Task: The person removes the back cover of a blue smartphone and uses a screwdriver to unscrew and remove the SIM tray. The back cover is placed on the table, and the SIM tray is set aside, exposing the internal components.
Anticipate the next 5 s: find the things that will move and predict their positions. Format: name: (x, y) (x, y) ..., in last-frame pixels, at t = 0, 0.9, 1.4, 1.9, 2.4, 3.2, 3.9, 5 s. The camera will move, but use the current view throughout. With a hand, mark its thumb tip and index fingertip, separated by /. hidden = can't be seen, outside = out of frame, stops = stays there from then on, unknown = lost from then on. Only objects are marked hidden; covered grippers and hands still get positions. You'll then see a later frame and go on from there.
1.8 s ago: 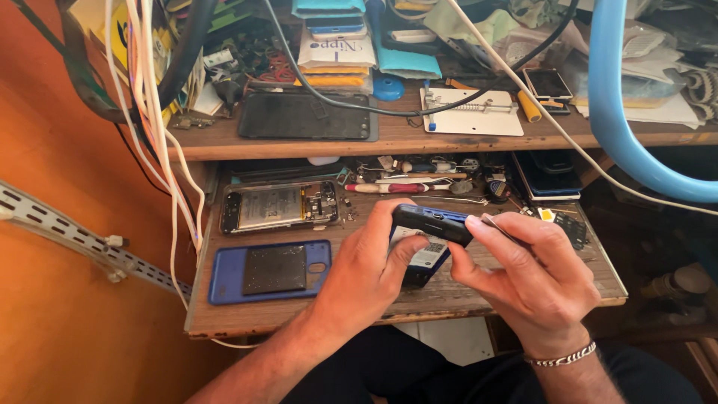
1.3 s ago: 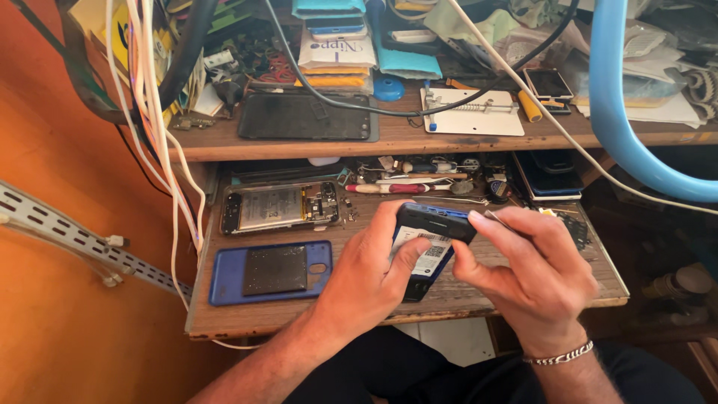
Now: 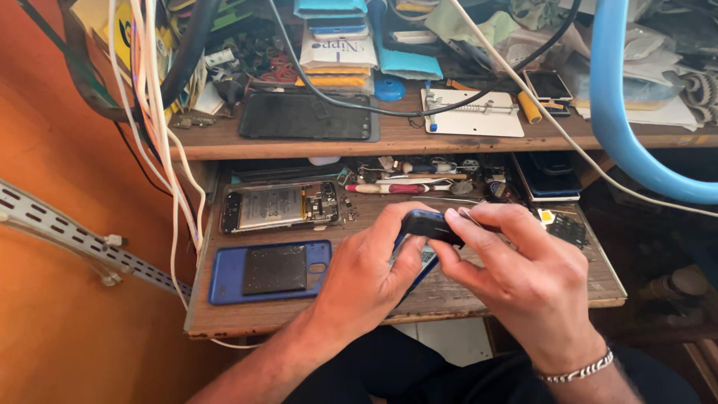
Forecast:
blue smartphone: (420, 249) (439, 264) (440, 268) (439, 267) (439, 269) (434, 269) (439, 267) (395, 262)
small black plastic cover piece: (432, 228) (443, 259) (446, 263) (444, 263) (443, 263) (439, 262) (450, 259) (515, 268)
thin metal pry blade: (466, 213) (451, 240) (456, 240) (456, 245) (453, 245) (447, 245) (441, 242) (469, 246)
left hand: (421, 242)/(421, 209) (426, 274)/(436, 238) (426, 274)/(438, 243) (425, 276)/(436, 243) (425, 277)/(436, 244) (423, 275)/(432, 242) (427, 271)/(431, 242) (397, 220)/(408, 200)
right hand: (444, 244)/(453, 214) (466, 248)/(468, 228) (471, 247)/(476, 223) (468, 250)/(473, 229) (466, 251)/(469, 231) (464, 252)/(463, 232) (452, 243)/(442, 220) (494, 263)/(487, 249)

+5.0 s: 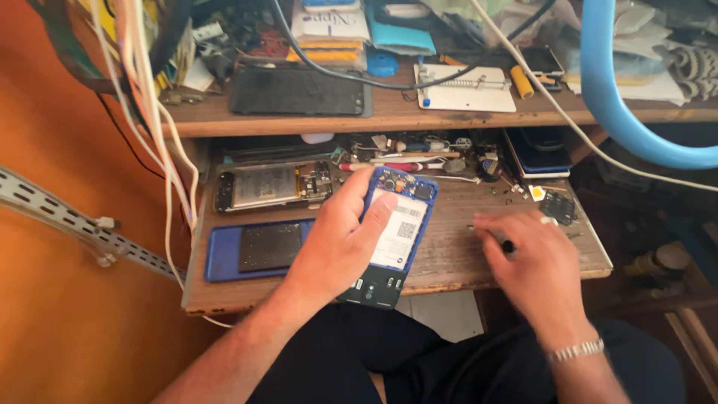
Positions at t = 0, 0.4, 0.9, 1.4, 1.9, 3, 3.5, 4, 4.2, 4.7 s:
blue smartphone: (389, 238) (381, 251) (386, 251) (391, 259) (390, 260) (383, 259) (385, 257) (390, 257) (395, 268) (447, 200)
small black plastic cover piece: (506, 245) (496, 328) hidden hidden hidden hidden (444, 188) (446, 195) stops
left hand: (393, 196)/(403, 175) (384, 200)/(399, 184) (389, 204)/(399, 195) (393, 211)/(404, 200) (394, 212)/(403, 204) (389, 210)/(399, 205) (389, 213)/(399, 203) (393, 216)/(403, 203) (403, 221)/(414, 206) (360, 184)/(409, 183)
right hand: (485, 240)/(479, 227) (459, 332)/(451, 320) (448, 352)/(443, 340) (473, 296)/(470, 281) (477, 295)/(475, 279) (465, 352)/(457, 330) (446, 194)/(439, 178) (458, 207)/(447, 189) (443, 236)/(436, 206) (522, 209)/(514, 192)

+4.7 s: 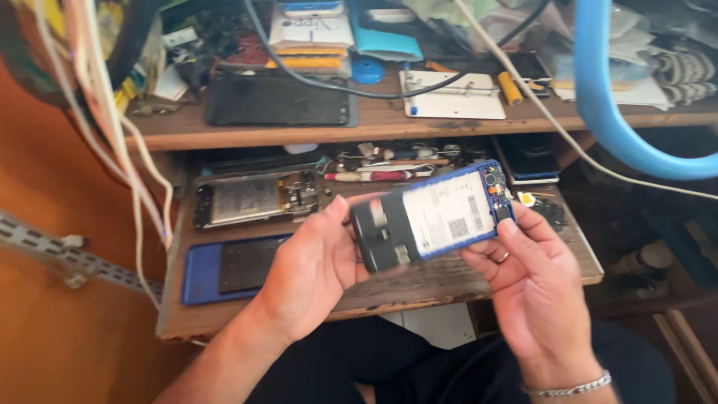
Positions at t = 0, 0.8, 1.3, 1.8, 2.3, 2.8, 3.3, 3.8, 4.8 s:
blue smartphone: (433, 217) (378, 219) (369, 220) (371, 227) (379, 236) (381, 237) (386, 239) (379, 227) (380, 229)
left hand: (341, 203)/(393, 199) (339, 226)/(406, 205) (319, 207)/(397, 215) (329, 211)/(402, 227) (337, 217)/(403, 234) (339, 218)/(403, 235) (343, 218)/(406, 229) (382, 266)/(410, 231) (386, 272)/(408, 231)
right hand: (510, 224)/(501, 205) (387, 317)/(379, 292) (412, 299)/(412, 276) (404, 308)/(394, 286) (406, 318)/(394, 285) (408, 316)/(393, 284) (407, 291)/(408, 275) (443, 293)/(434, 270) (439, 300)/(434, 274)

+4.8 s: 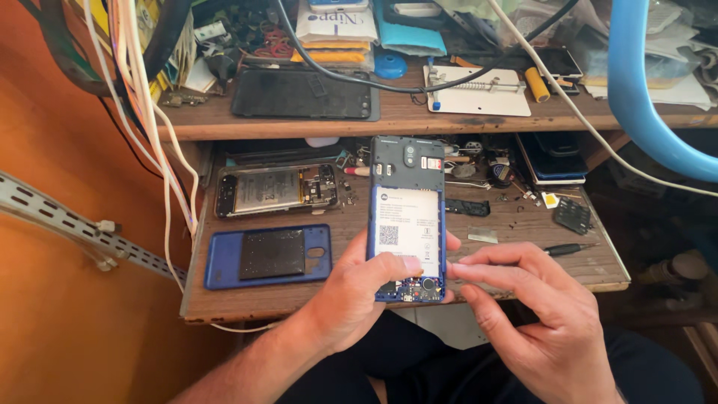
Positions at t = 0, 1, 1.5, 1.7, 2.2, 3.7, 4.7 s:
left hand: (413, 262)/(436, 222) (408, 257)/(434, 226) (407, 252)/(430, 227) (405, 250)/(428, 225) (403, 248)/(429, 222) (411, 255)/(435, 229) (406, 251)/(432, 229)
right hand: (466, 292)/(462, 265) (442, 286)/(469, 262) (433, 288)/(463, 286) (430, 284)/(470, 290) (460, 265)/(496, 240) (429, 303)/(436, 263) (436, 266)/(439, 254)

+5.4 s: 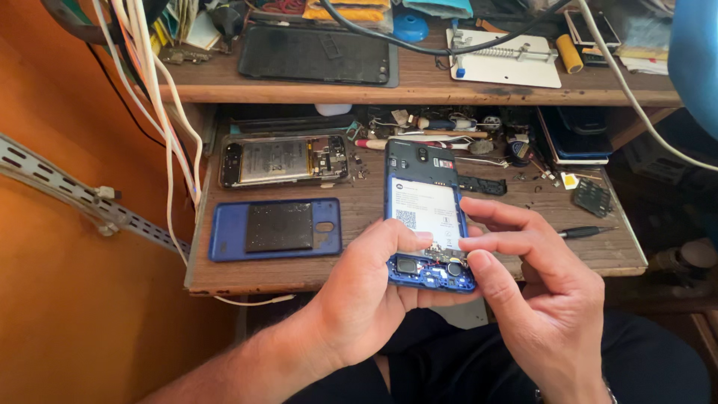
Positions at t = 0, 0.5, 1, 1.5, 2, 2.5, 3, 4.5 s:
blue smartphone: (426, 215) (426, 218) (424, 218) (426, 216) (426, 217) (423, 220) (419, 219) (438, 248)
left hand: (417, 231)/(460, 220) (417, 230)/(458, 222) (414, 227)/(455, 224) (417, 230)/(460, 222) (416, 231)/(456, 223) (417, 233)/(455, 225) (413, 229)/(453, 226) (393, 213)/(367, 156)
right hand: (474, 258)/(466, 239) (473, 255)/(465, 240) (474, 251)/(462, 240) (475, 255)/(464, 240) (473, 255)/(462, 243) (472, 251)/(460, 240) (468, 249)/(455, 239) (485, 294)/(465, 301)

